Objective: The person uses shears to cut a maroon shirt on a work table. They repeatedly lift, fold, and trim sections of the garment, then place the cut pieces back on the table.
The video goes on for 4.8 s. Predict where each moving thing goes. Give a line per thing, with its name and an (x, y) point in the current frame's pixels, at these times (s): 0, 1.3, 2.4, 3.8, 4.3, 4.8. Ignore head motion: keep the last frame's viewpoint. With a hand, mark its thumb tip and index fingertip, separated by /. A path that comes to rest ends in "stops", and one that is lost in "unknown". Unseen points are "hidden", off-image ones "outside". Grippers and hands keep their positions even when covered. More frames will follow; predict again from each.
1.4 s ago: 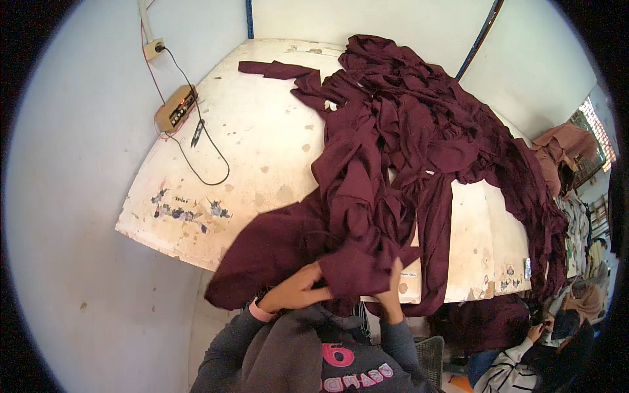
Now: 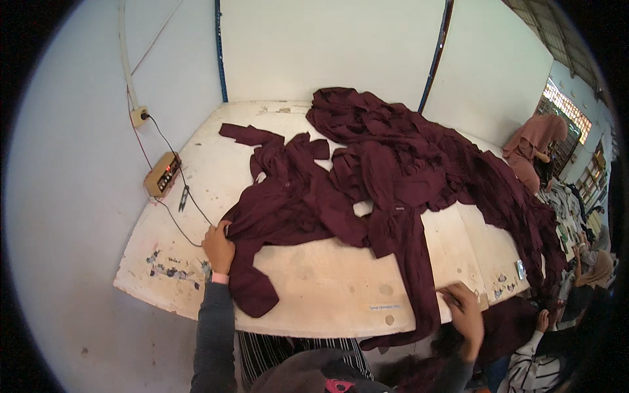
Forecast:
maroon button-up shirt: (280, 206) (235, 216) (232, 230) (269, 260) (267, 268) (260, 256)
small black thread shears: hidden hidden hidden (460, 187) (373, 258) (342, 264)
pile of maroon shirts: (408, 157) (354, 158) (344, 187) stops
left hand: (226, 240)/(228, 224) (215, 237)/(203, 222) (219, 232)/(202, 227) (153, 265)/(167, 255) (209, 286)/(210, 291) (294, 272)/(282, 266)
right hand: (446, 297)/(442, 289) (358, 172)/(361, 161) (288, 254)/(271, 229) (433, 171)/(428, 165) (354, 255)/(370, 251) (330, 263)/(339, 251)

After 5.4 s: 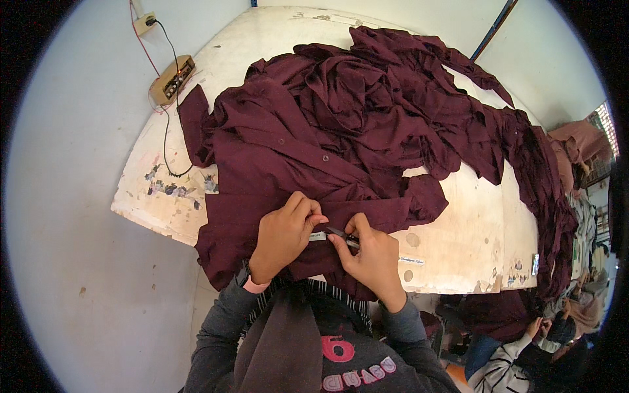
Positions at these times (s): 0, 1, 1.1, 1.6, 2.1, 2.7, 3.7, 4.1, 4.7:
maroon button-up shirt: (285, 182) (280, 199) (279, 201) (275, 199) (266, 195) (270, 192) (270, 194) (271, 190) (264, 191)
small black thread shears: (342, 238) (313, 258) (310, 263) (320, 255) (303, 231) (294, 218) (296, 237) (293, 238) (305, 231)
left hand: (326, 218)/(313, 212) (285, 258)/(295, 260) (283, 257)/(293, 258) (209, 223)/(208, 224) (214, 229)/(225, 219) (213, 229)/(231, 209) (213, 223)/(236, 204) (218, 223)/(241, 205) (225, 226)/(232, 210)
right hand: (334, 235)/(352, 232) (324, 250)/(316, 243) (324, 252)/(317, 249) (332, 252)/(320, 238) (291, 240)/(297, 211) (281, 222)/(288, 207) (283, 241)/(288, 227) (279, 239)/(285, 229) (288, 234)/(296, 220)

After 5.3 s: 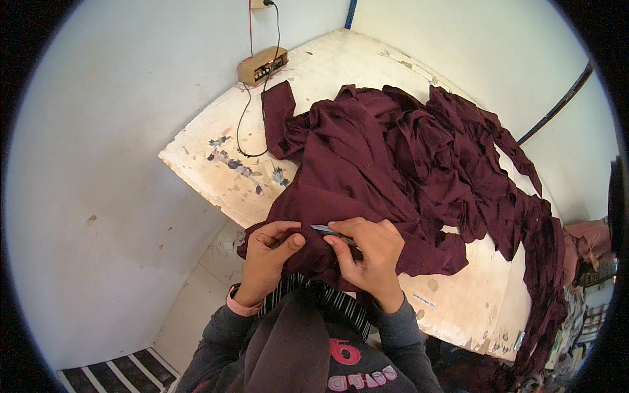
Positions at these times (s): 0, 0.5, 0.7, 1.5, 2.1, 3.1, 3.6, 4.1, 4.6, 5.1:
maroon button-up shirt: (339, 196) (340, 196) (342, 196) (329, 207) (340, 208) (339, 198) (340, 195) (339, 195) (337, 197) (338, 203)
small black thread shears: (332, 233) (345, 235) (329, 236) (358, 258) (377, 272) (398, 255) (392, 251) (389, 253) (388, 253) (402, 261)
left hand: (302, 239)/(301, 223) (309, 246)/(298, 195) (308, 246)/(297, 194) (225, 180)/(215, 156) (335, 243)/(333, 221) (355, 228)/(345, 221) (358, 238)/(352, 222) (359, 238)/(354, 222) (359, 236)/(355, 217) (355, 275)/(361, 274)
right hand: (326, 238)/(333, 228) (336, 236)/(343, 228) (331, 240)/(340, 230) (424, 256)/(424, 260) (382, 271)/(377, 256) (385, 266)/(396, 251) (383, 255)/(395, 245) (383, 258)/(396, 248) (384, 258)/(395, 251) (394, 257)/(393, 243)

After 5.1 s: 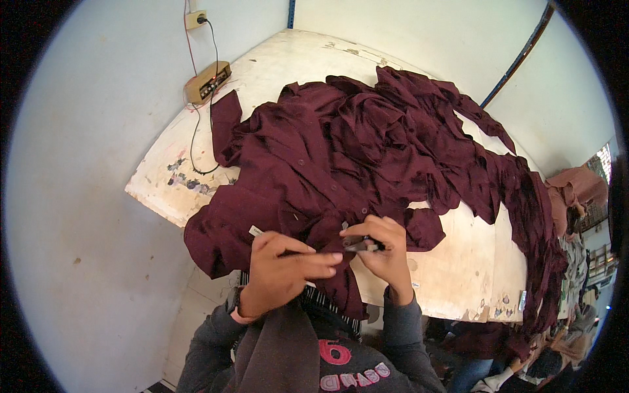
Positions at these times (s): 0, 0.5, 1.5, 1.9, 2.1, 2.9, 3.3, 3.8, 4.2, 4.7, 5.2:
small black thread shears: (364, 247) (360, 282) (371, 249) (375, 272) (380, 257) (368, 247) (366, 250) (355, 261) (381, 271) (354, 248) (363, 255)
left hand: (317, 269)/(320, 268) (308, 258)/(333, 244) (332, 256)/(338, 235) (327, 247)/(331, 224) (326, 250)/(329, 222) (329, 253)/(333, 226) (329, 249)/(334, 223) (337, 260)/(341, 236) (333, 249)/(337, 229) (336, 257)/(338, 231) (333, 267)/(340, 241)
right hand: (355, 244)/(349, 230) (353, 258)/(355, 251) (364, 253)/(373, 239) (359, 270)/(359, 262) (361, 255)/(368, 239) (361, 250)/(370, 238) (357, 253)/(365, 241) (357, 262)/(358, 243) (359, 264)/(369, 256) (352, 254)/(360, 243) (358, 255)/(355, 240)

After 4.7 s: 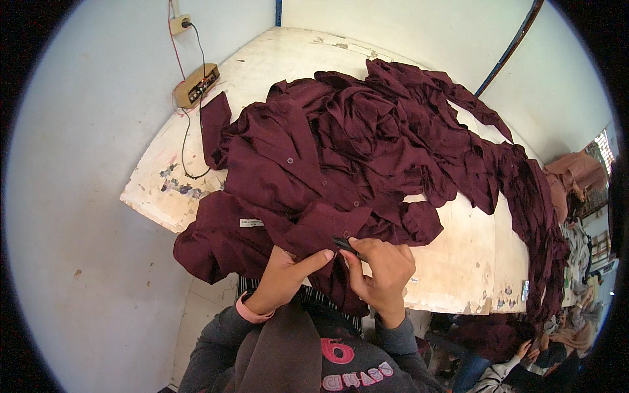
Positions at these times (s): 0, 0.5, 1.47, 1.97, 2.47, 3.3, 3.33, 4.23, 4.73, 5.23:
maroon button-up shirt: (277, 198) (278, 200) (283, 199) (335, 221) outside (302, 176) stops
small black thread shears: (347, 247) (357, 254) (379, 274) (529, 289) (452, 285) (356, 270) (357, 273) (342, 256) (345, 254) (351, 277)
left hand: (328, 256)/(330, 229) (326, 266)/(333, 240) (326, 241)/(314, 253) (280, 261)/(269, 235) unknown
right hand: (345, 252)/(353, 241) (352, 253)/(348, 238) (353, 258)/(356, 250) (504, 255)/(502, 239) unknown

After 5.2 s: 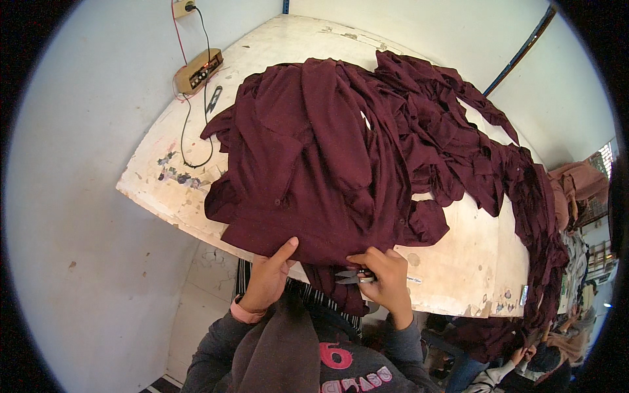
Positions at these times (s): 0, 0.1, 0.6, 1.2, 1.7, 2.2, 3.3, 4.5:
small black thread shears: (356, 276) (357, 271) (343, 261) (327, 242) (328, 243) (342, 257) (335, 257) hidden
left hand: (293, 241)/(288, 219) (293, 242)/(287, 220) (297, 253)/(294, 231) (299, 258)/(297, 235) (302, 262)/(294, 231) (306, 261)/(302, 237) unknown
right hand: (356, 278)/(350, 258) (345, 276)/(344, 257) (329, 269)/(333, 250) (332, 250)/(332, 233) (332, 250)/(334, 235) (330, 258)/(332, 241) (338, 263)/(340, 250) (340, 269)/(330, 261)

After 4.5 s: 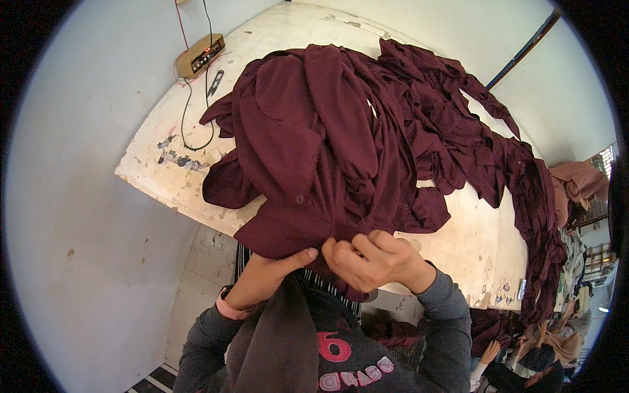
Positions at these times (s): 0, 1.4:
right hand: (342, 253)/(331, 244) (340, 238)/(333, 229)

